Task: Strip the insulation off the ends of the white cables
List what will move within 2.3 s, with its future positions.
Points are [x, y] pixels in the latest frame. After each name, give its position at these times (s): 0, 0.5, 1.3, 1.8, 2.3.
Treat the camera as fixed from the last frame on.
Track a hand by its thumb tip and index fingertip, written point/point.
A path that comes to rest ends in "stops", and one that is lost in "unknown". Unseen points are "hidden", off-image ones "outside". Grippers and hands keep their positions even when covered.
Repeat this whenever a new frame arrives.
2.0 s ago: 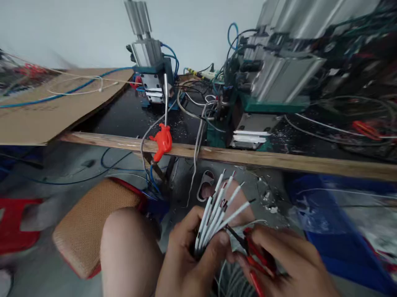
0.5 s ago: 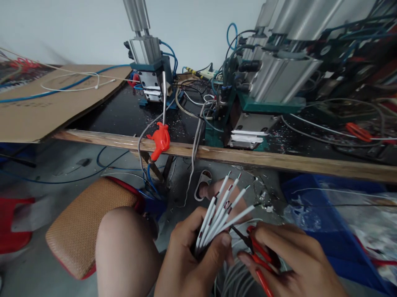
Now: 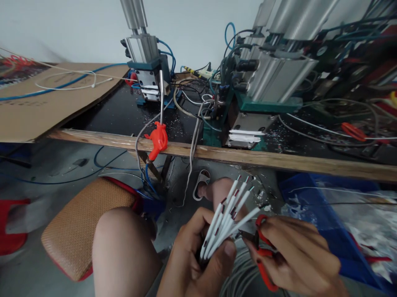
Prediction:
bundle of white cables: [222, 224] [187, 218] [194, 219] [232, 279] outside
red-handled scissors: [262, 249] [306, 235] [311, 151] [302, 125] [302, 125]
left hand: [237, 236]/[232, 248] [204, 216]/[199, 232] [211, 224]/[211, 237] outside unknown
right hand: [253, 238]/[256, 237] [269, 233]/[278, 249] [301, 145]/[317, 159] outside [307, 224]/[305, 217]

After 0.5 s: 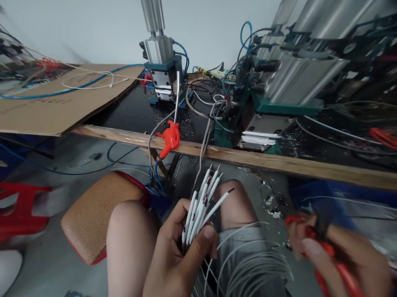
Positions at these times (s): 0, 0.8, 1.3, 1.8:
bundle of white cables: [198, 216] [205, 218] [245, 279] outside
red-handled scissors: [323, 247] [332, 158] [323, 130] [323, 130]
left hand: [216, 216]/[210, 231] [224, 224]/[222, 237] outside unknown
right hand: [283, 241]/[292, 257] [322, 151]/[339, 167] outside [323, 237]/[321, 228]

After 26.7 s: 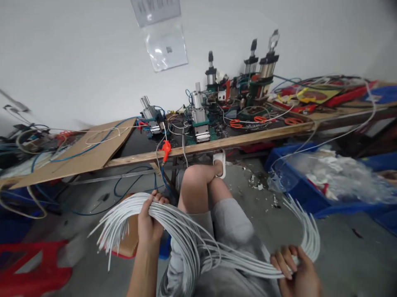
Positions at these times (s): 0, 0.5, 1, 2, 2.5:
bundle of white cables: [183, 231] [196, 189] [194, 185] [195, 188] [189, 196]
left hand: [154, 191]/[155, 191] [199, 179]/[194, 181] [197, 175]/[198, 181] [204, 183]/[203, 182] [184, 180]/[183, 189]

